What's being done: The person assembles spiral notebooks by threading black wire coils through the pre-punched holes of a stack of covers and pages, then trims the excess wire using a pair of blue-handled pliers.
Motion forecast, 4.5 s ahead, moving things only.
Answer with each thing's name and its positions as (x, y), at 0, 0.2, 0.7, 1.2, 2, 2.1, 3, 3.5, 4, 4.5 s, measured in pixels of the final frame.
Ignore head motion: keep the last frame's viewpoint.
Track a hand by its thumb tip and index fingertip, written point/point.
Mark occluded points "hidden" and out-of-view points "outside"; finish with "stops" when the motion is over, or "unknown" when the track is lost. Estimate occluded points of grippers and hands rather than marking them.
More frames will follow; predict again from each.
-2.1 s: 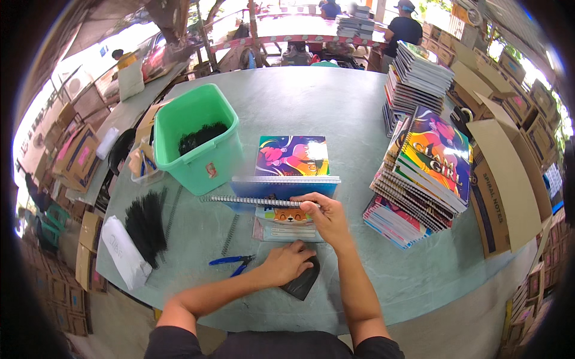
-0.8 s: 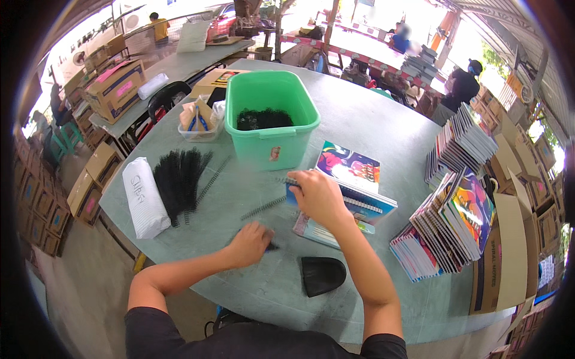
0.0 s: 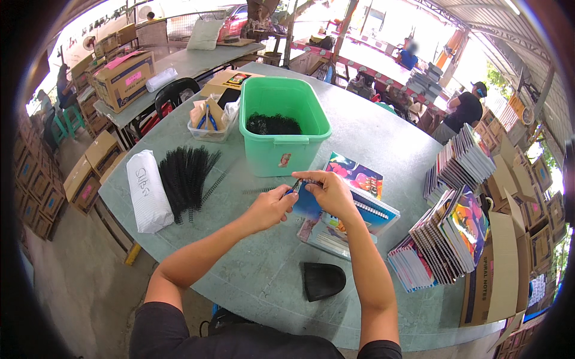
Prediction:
blue-handled pliers: (289, 191) (292, 193) (289, 211) (283, 213) (256, 233) stops
colorful notebook with blue back: (328, 206) (328, 206) (345, 211) (336, 202) (503, 168) (485, 232) (471, 217) stops
colorful notebook with blue back: (373, 214) (373, 214) (373, 214) (373, 214) (373, 214) (373, 214) (373, 214) (350, 210) (354, 212) (356, 214)
black wire coil: (346, 197) (348, 199) (353, 206) (338, 190) (451, 212) (460, 214) (458, 208) stops
black wire coil: (261, 190) (261, 190) (261, 190) (261, 190) (261, 190) (309, 187) (430, 180) (270, 208) (316, 165) (313, 175)
left hand: (295, 195)/(294, 197) (297, 198)/(295, 200) (295, 194)/(301, 215) (287, 224)/(282, 212) (242, 189)/(240, 183) (242, 190)/(240, 185) (256, 169)/(259, 161) (294, 215)/(297, 187) (291, 185)/(291, 179) (293, 191)/(291, 187)
right hand: (309, 189)/(298, 175) (309, 190)/(296, 178) (305, 189)/(312, 183) (330, 154)/(339, 123) (518, 205)/(521, 196) (501, 236)/(501, 229) (459, 209)/(460, 193) (326, 199)/(323, 184) (308, 201)/(315, 193) (318, 214)/(313, 205)

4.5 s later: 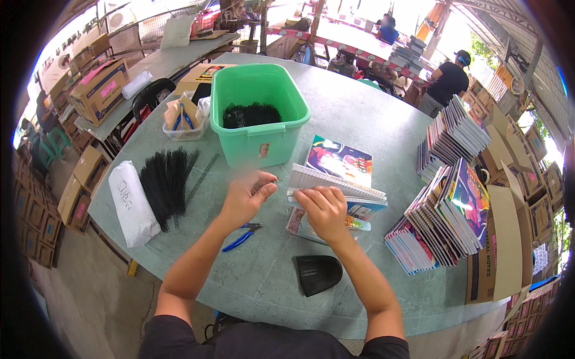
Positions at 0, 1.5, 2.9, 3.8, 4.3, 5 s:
black rubber pad: (318, 274) (318, 274) (293, 197) (316, 213) (332, 226) (333, 235)
colorful notebook with blue back: (341, 205) (335, 200) (338, 197) (345, 199) (351, 198) (354, 193)
black wire coil: (265, 182) (262, 183) (282, 186) (350, 179) (376, 190) (361, 187)
left hand: (273, 184)/(271, 179) (275, 186)/(272, 177) (278, 196)/(283, 185) (312, 187)/(317, 173) (326, 197)/(333, 185) (336, 221)/(347, 212)
right hand: (304, 206)/(297, 197) (295, 184)/(301, 174) (322, 195)/(323, 192) (357, 205)/(357, 199) (356, 204)/(356, 199) (377, 200)/(354, 197)

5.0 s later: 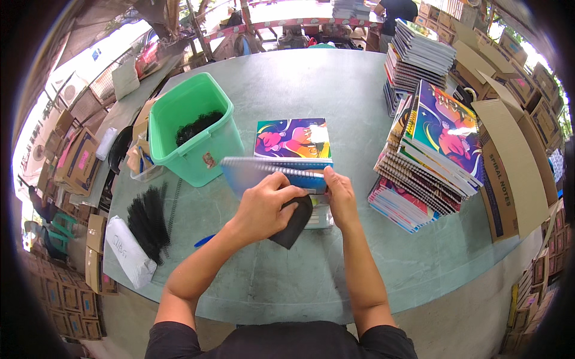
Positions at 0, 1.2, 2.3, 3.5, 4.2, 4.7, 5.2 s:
blue-handled pliers: (205, 241) hidden (187, 211) (190, 234) (197, 237) (196, 232) (195, 232)
black rubber pad: (294, 222) (305, 253) stops
colorful notebook with blue back: (274, 176) (261, 182) (276, 188) (280, 187) (466, 125) (450, 123) (451, 129)
black wire coil: (274, 168) (261, 173) (283, 179) (276, 194) (436, 108) (423, 109) (420, 110)
left hand: (289, 206)/(298, 193) (317, 186)/(319, 172) (228, 206)/(228, 205) (225, 234)/(216, 219) stops
right hand: (327, 167)/(304, 173) (312, 185)/(307, 180) (233, 188)/(215, 183) (286, 210)/(276, 187) (452, 89)/(455, 93) (428, 105)/(442, 102) (465, 105)/(474, 109)

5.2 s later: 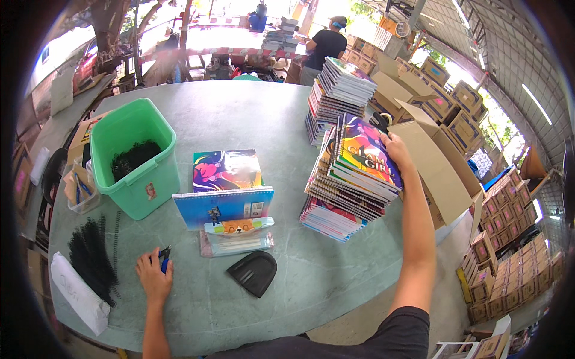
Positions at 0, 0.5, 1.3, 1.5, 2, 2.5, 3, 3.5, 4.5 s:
blue-handled pliers: (164, 259) (157, 271) (137, 274) stops
black rubber pad: (253, 273) (253, 273) (253, 273) (253, 273) (253, 273) (253, 273) (253, 273) (253, 273) (202, 235)
black wire coil: hidden hidden (140, 232) (132, 230) (174, 298) (171, 226) (171, 218) (164, 217) (167, 202)
left hand: (170, 264)/(156, 250) (156, 257)/(144, 249) (131, 252)/(128, 251) (131, 246)/(127, 246) (183, 243)/(176, 218) (178, 220)/(173, 213) (178, 217)/(169, 213) (173, 221)/(168, 217) (215, 251)/(211, 232)
right hand: (382, 132)/(389, 134) (382, 131)/(386, 130) (196, 202)/(193, 194) (197, 207)/(194, 200) (192, 221)/(192, 208) (185, 218)/(191, 211) (191, 219)/(182, 208) (189, 214)/(192, 206) (213, 199)/(217, 194)

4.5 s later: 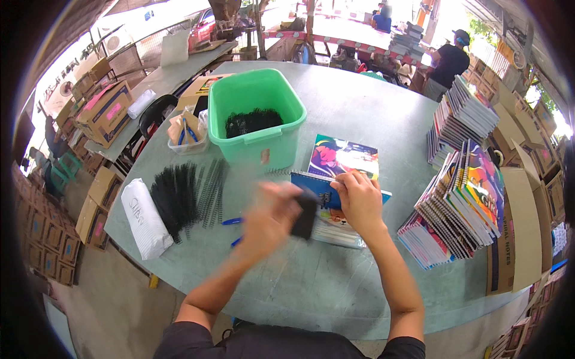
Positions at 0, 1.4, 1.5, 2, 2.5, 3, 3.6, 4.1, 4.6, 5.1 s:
blue-handled pliers: (234, 224) (234, 224) (234, 224) (234, 224) (234, 224) (234, 224) (234, 224) (257, 227) (291, 200) (288, 200)
black rubber pad: (303, 214) (290, 254) (290, 254) (297, 256) (295, 248) (296, 216) (293, 267) stops
colorful notebook with blue back: (340, 195) (335, 198) (338, 199) (334, 199) (336, 200) (331, 196) (328, 199) (328, 195) stops
black wire coil: (279, 171) (270, 186) (285, 187) (269, 184) (261, 186) (280, 178) (277, 183) (279, 176) (284, 180) (280, 172)
left hand: (308, 232)/(313, 213) (279, 196)/(274, 183) (289, 207)/(284, 195) (300, 250)/(301, 230) (297, 240)/(298, 221) (288, 200)/(295, 189) (297, 254)/(297, 237) (249, 236)/(252, 219) (280, 210)/(275, 187) (278, 208)/(272, 197)
right hand: (328, 183)/(333, 179) (301, 190)/(301, 179) (302, 190)/(302, 178) (301, 193)/(304, 181) (307, 194)/(306, 185) (333, 192)/(331, 184) (320, 198)/(317, 184) (309, 190)/(310, 176) (306, 189)/(311, 181) (310, 187)/(314, 177)

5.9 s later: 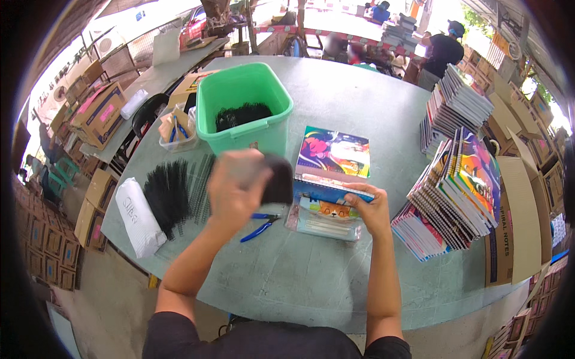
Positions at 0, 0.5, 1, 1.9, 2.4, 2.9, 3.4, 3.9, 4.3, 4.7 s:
black rubber pad: (274, 180) (298, 200) (308, 199) (315, 184) (327, 182) (342, 204) (312, 254) stops
colorful notebook with blue back: (323, 191) (325, 193) (329, 194) (338, 195) (353, 196) (321, 188) (303, 189) (303, 189) (323, 189) (320, 183)
black wire coil: (296, 178) (294, 175) (307, 176) hidden hidden hidden (300, 179) (302, 182) (322, 179) (314, 166)
left hand: (270, 176)/(268, 161) (289, 190)/(294, 174) (290, 177)/(296, 160) (315, 188)/(322, 175) (328, 180)/(330, 166) (340, 199)/(346, 189) (362, 203)/(370, 190) (359, 204)/(363, 195) (329, 219)/(334, 205) (253, 227)/(255, 212)
right hand: (344, 196)/(344, 186) (345, 200)/(346, 191) (343, 200)/(345, 191) (348, 192)/(348, 187) (371, 184)/(347, 185) (370, 187)/(347, 187) (347, 201)/(346, 195) (354, 203)/(356, 199) (363, 201)/(370, 185) (301, 175)/(301, 158)

